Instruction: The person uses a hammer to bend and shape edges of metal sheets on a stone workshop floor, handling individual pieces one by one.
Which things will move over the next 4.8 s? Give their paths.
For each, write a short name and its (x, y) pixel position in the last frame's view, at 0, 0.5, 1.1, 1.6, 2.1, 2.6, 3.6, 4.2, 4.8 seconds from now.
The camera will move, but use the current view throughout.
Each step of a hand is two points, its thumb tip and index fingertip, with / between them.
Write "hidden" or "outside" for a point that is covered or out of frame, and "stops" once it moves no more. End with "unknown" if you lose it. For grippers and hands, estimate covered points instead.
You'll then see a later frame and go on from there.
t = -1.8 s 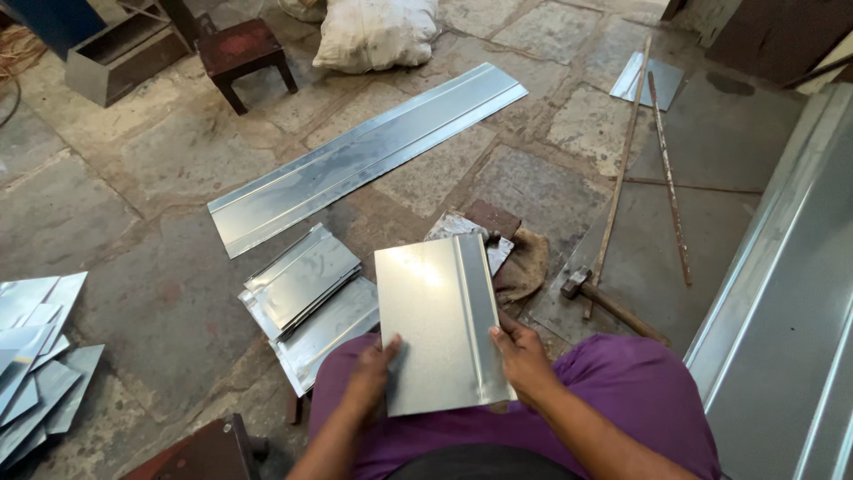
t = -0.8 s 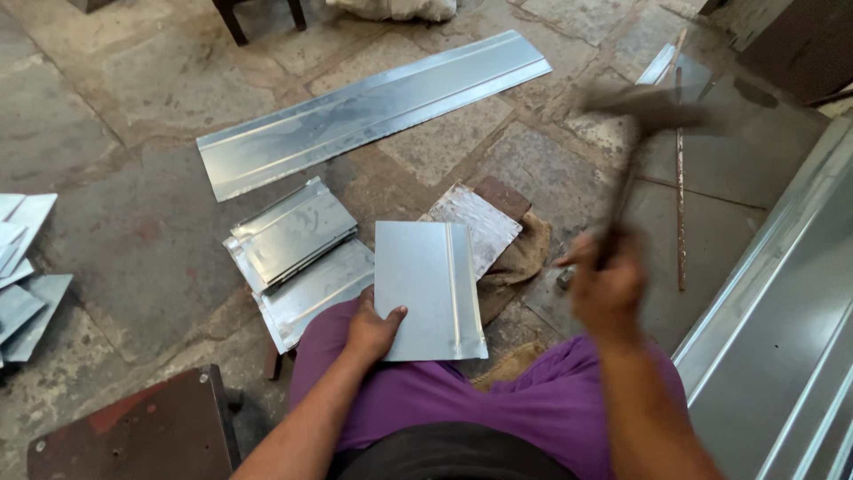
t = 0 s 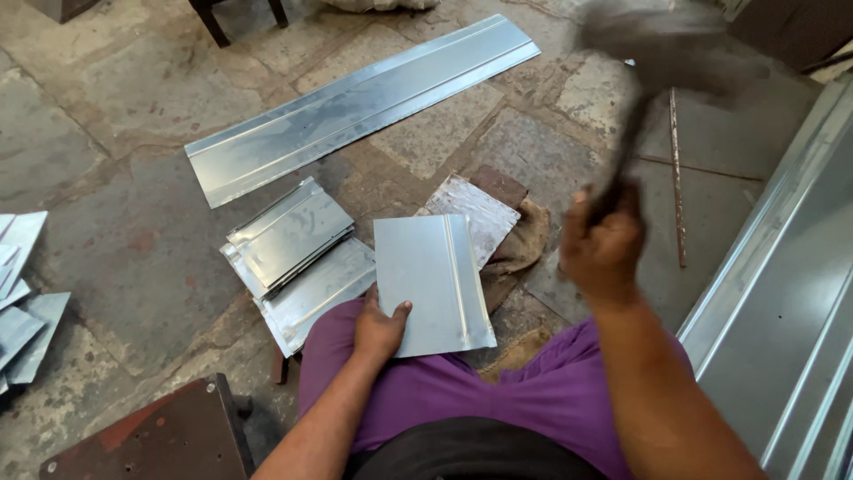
small ridged metal sheet: (431, 285) (431, 278) (433, 269) (435, 268) (433, 265) (433, 264) (431, 258) (426, 255) (425, 252)
ball-peen hammer: (637, 123) (525, 185) (502, 222) (580, 201) (756, 191) (556, 167) (656, 221) (774, 226) (743, 190)
left hand: (407, 305)/(379, 281) (407, 297)/(382, 273) (412, 285)/(375, 265) (414, 285)/(378, 264) (410, 283)/(379, 265) (409, 280)/(379, 262) (407, 278)/(377, 262) (402, 274)/(373, 265) (403, 271)/(371, 260)
right hand: (577, 202)/(588, 201) (529, 245)/(537, 233) (520, 270)/(530, 251) (551, 230)/(560, 234) (635, 193)/(640, 196) (557, 229)/(564, 223) (584, 238)/(585, 247) (652, 221)/(656, 227) (636, 209)/(637, 214)

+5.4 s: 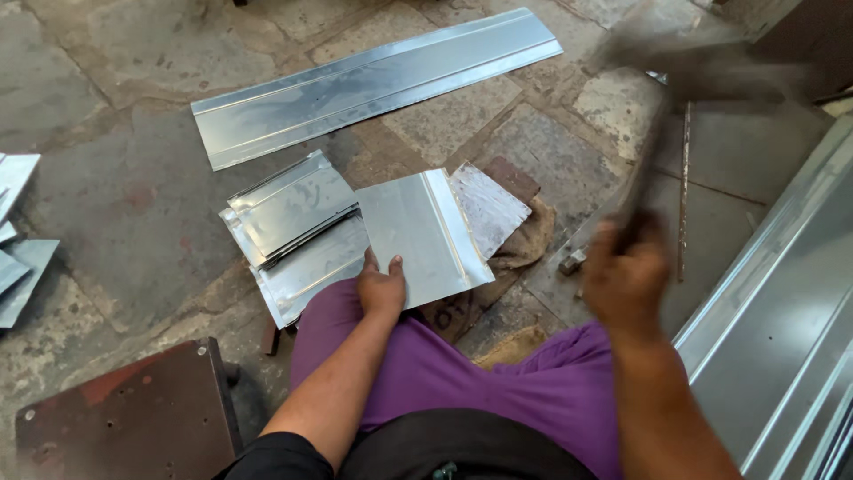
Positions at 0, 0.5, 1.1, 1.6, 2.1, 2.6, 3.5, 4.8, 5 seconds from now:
small ridged metal sheet: (422, 239) (419, 239) (416, 238) (413, 234) (409, 231) (410, 229) (411, 227) (437, 259) (433, 264)
ball-peen hammer: (656, 144) (511, 239) (519, 247) (745, 234) (622, 144) (502, 245) (617, 175) (561, 269) (549, 281)
left hand: (397, 259)/(367, 245) (395, 257)/(366, 245) (393, 257)/(363, 248) (392, 255)/(375, 248) (391, 253)/(374, 248) (392, 252)/(375, 248) (392, 249)/(374, 245) (404, 275)/(391, 267) (395, 269)/(398, 274)
right hand: (602, 229)/(608, 234) (529, 296)/(537, 279) (512, 261)/(523, 247) (732, 268)/(705, 228) (612, 200)/(604, 227) (513, 270)/(520, 259) (596, 235)/(602, 214) (548, 288)/(550, 290) (540, 289)/(543, 298)

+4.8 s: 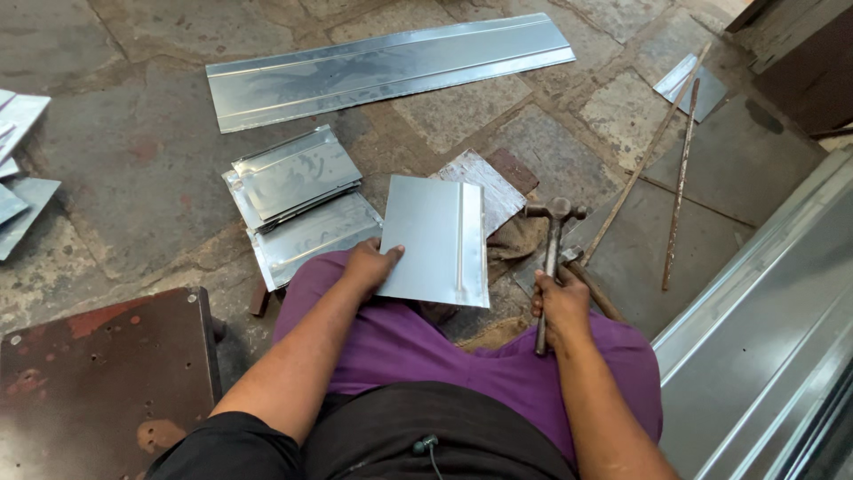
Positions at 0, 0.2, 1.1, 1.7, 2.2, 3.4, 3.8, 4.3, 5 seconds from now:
ball-peen hammer: (552, 260) (539, 272) (721, 197) (623, 89) (542, 151) (492, 196) (520, 176) (488, 196) (519, 232)
left hand: (401, 251)/(389, 244) (393, 245)/(395, 251) (410, 251)/(379, 224) (410, 250)/(383, 226) (407, 253)/(382, 228) (405, 251)/(378, 226) (404, 254)/(376, 231) (401, 253)/(373, 232) (381, 249)/(373, 250)
right hand: (538, 277)/(539, 279) (530, 279)/(532, 288) (716, 190)/(719, 182) (573, 144)/(592, 126) (532, 192)/(545, 180) (497, 226)/(513, 203) (507, 209)/(517, 192) (490, 227)/(499, 207) (516, 243)/(516, 252)

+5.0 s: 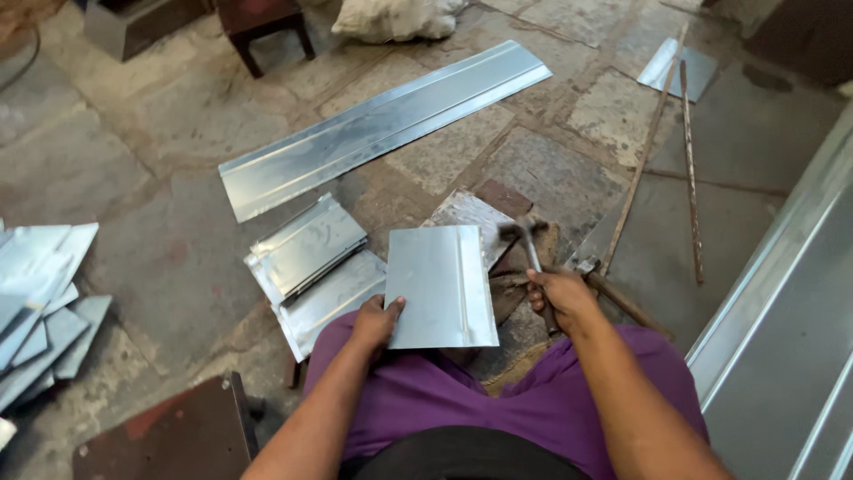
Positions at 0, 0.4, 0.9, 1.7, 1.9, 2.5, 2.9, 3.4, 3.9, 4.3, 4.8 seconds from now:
small ridged metal sheet: (439, 287) (442, 263) (461, 249) (440, 269) (442, 267) (451, 275) (448, 274) stops
ball-peen hammer: (533, 260) (567, 295) (565, 296) (575, 298) (582, 291) (703, 192) (556, 176) (521, 236) (585, 200) (599, 138) (521, 217)
left hand: (402, 300)/(396, 301) (396, 262)/(401, 268) (399, 228)/(402, 219) (413, 274)/(402, 272) (415, 287)/(392, 269) (423, 290)/(398, 268) (421, 290)/(398, 267) (420, 289)/(396, 268) (417, 290)/(396, 267) stops
right hand: (532, 272)/(534, 281) (561, 290)/(562, 296) (557, 289)/(559, 295) (568, 295)/(569, 299) (572, 297)/(572, 301) (622, 221)/(641, 205) (556, 234)/(568, 204) (532, 272)/(542, 246) (552, 221)/(556, 218) (573, 176)/(595, 155) (518, 234)/(531, 214)

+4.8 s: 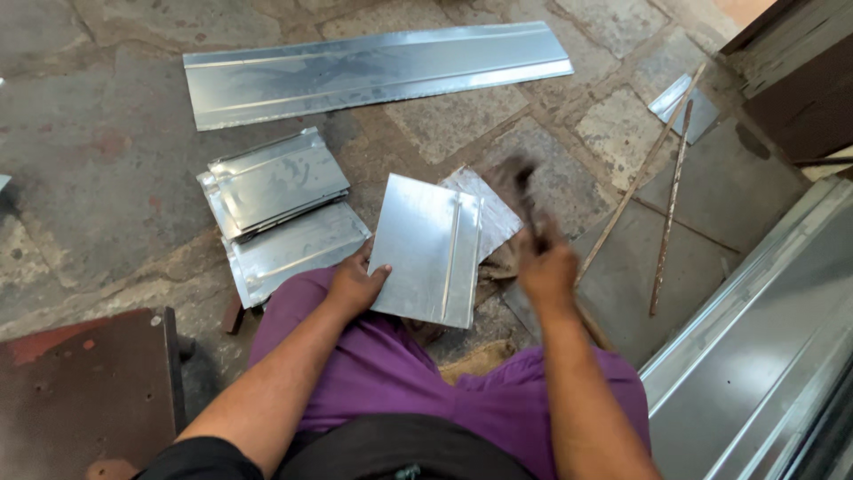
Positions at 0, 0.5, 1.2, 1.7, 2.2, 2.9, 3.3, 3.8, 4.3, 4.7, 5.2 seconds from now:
small ridged metal sheet: (425, 251) (426, 249) (429, 250) (425, 247) (419, 243) (413, 238) (409, 238) (412, 234) (411, 237) (411, 233) (410, 230)
ball-peen hammer: (530, 211) (531, 236) (504, 242) (698, 220) (702, 158) (711, 172) (519, 229) (545, 245) (721, 224) (557, 211) (494, 251)
left hand: (390, 263)/(378, 229) (389, 261)/(378, 237) (389, 258)/(383, 239) (383, 255)/(379, 237) (375, 253)/(374, 238) (366, 248)/(365, 235) (363, 246)/(364, 236) (365, 247)/(363, 236) (364, 245)/(365, 236) (360, 243)/(363, 236) (359, 240)/(363, 236)
right hand: (524, 229)/(540, 210) (516, 245)/(523, 239) (513, 249)/(525, 238) (639, 246)/(622, 232) (666, 203)/(660, 178) (654, 215)/(668, 188) (517, 246)/(533, 226) (536, 252)/(551, 225) (656, 254)/(668, 222) (545, 234)/(559, 220) (497, 265)/(506, 242)

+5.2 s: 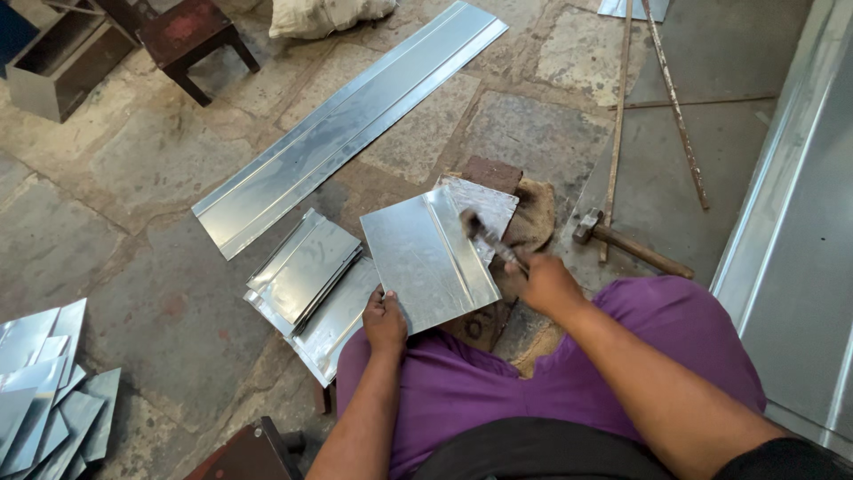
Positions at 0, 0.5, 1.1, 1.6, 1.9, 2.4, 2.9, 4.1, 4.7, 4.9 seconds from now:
ball-peen hammer: (497, 245) (596, 180) (624, 133) (540, 140) (556, 225) (624, 114) (506, 174) (504, 236) (503, 257) (521, 180)
right hand: (506, 256)/(503, 231) (563, 213)/(560, 188) (601, 201)/(595, 166) (551, 196)/(551, 181) (538, 244)/(543, 215) (599, 203)/(597, 163) (525, 218)/(527, 199) (518, 262)/(524, 240) (514, 276)/(514, 252) (539, 224)/(543, 206)

